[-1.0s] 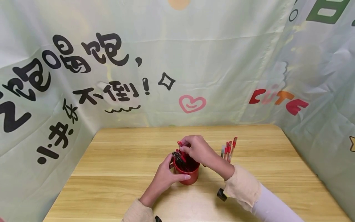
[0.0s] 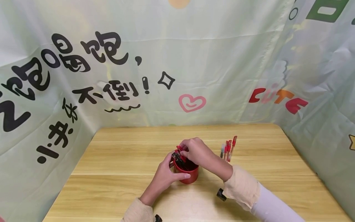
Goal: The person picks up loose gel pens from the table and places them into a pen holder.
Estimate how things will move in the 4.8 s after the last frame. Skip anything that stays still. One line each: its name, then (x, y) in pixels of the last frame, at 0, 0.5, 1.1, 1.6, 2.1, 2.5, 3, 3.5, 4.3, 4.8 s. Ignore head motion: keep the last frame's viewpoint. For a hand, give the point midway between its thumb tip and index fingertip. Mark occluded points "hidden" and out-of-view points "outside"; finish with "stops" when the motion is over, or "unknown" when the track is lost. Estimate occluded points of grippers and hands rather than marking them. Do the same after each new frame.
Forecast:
red gel pen: (233, 147) (233, 147) (233, 147) (233, 147) (233, 147) (233, 147) (233, 147) (235, 149) (243, 150) (244, 151)
right hand: (182, 152) (182, 152) (188, 139) (205, 131) (221, 130) (231, 132) (239, 135) (238, 143) (241, 142) (243, 140)

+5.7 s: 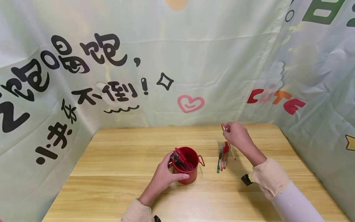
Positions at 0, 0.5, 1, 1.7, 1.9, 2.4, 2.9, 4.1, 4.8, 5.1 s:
red gel pen: (229, 142) (220, 139) (211, 136) (199, 134) (194, 135) (188, 142) (185, 150) (183, 154) stops
right hand: (228, 130) (216, 126) (209, 125) (198, 127) (195, 129) (189, 135) (185, 143) (184, 151) (185, 149) (189, 143)

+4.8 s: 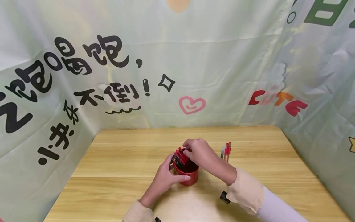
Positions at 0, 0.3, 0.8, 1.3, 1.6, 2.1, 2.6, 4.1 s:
right hand: (186, 150) (190, 145) (201, 137) (215, 133) (223, 135) (233, 140) (235, 143) (235, 144)

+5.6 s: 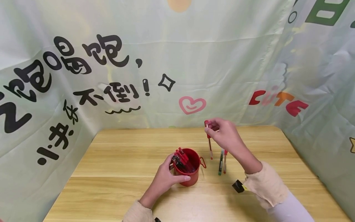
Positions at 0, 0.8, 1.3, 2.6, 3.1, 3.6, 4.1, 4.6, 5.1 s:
red gel pen: (209, 140) (194, 139) (190, 145) (185, 155) stops
right hand: (209, 128) (197, 129) (190, 137) (184, 149) (185, 150) (185, 150) (192, 144) (203, 140) (218, 138)

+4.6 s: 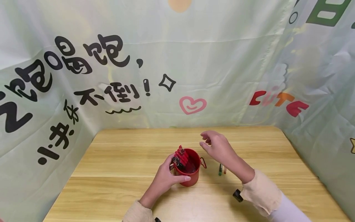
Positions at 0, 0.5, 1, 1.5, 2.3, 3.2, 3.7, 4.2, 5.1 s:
red gel pen: (225, 170) (225, 170) (225, 170) (226, 158) (231, 159) (230, 152) (222, 145) (212, 141) (199, 137)
right hand: (203, 141) (219, 138) (229, 141) (231, 144) (232, 151) (229, 142) (220, 136) (212, 133) (201, 131)

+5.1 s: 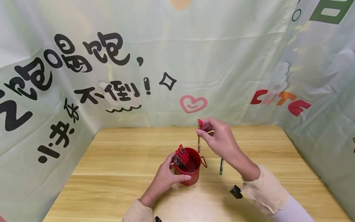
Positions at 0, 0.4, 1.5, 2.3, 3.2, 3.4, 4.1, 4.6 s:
red gel pen: (199, 137) (195, 139) (191, 149) (190, 153) stops
right hand: (201, 130) (197, 133) (192, 143) (190, 149) (191, 149) (197, 144) (210, 139) (220, 142)

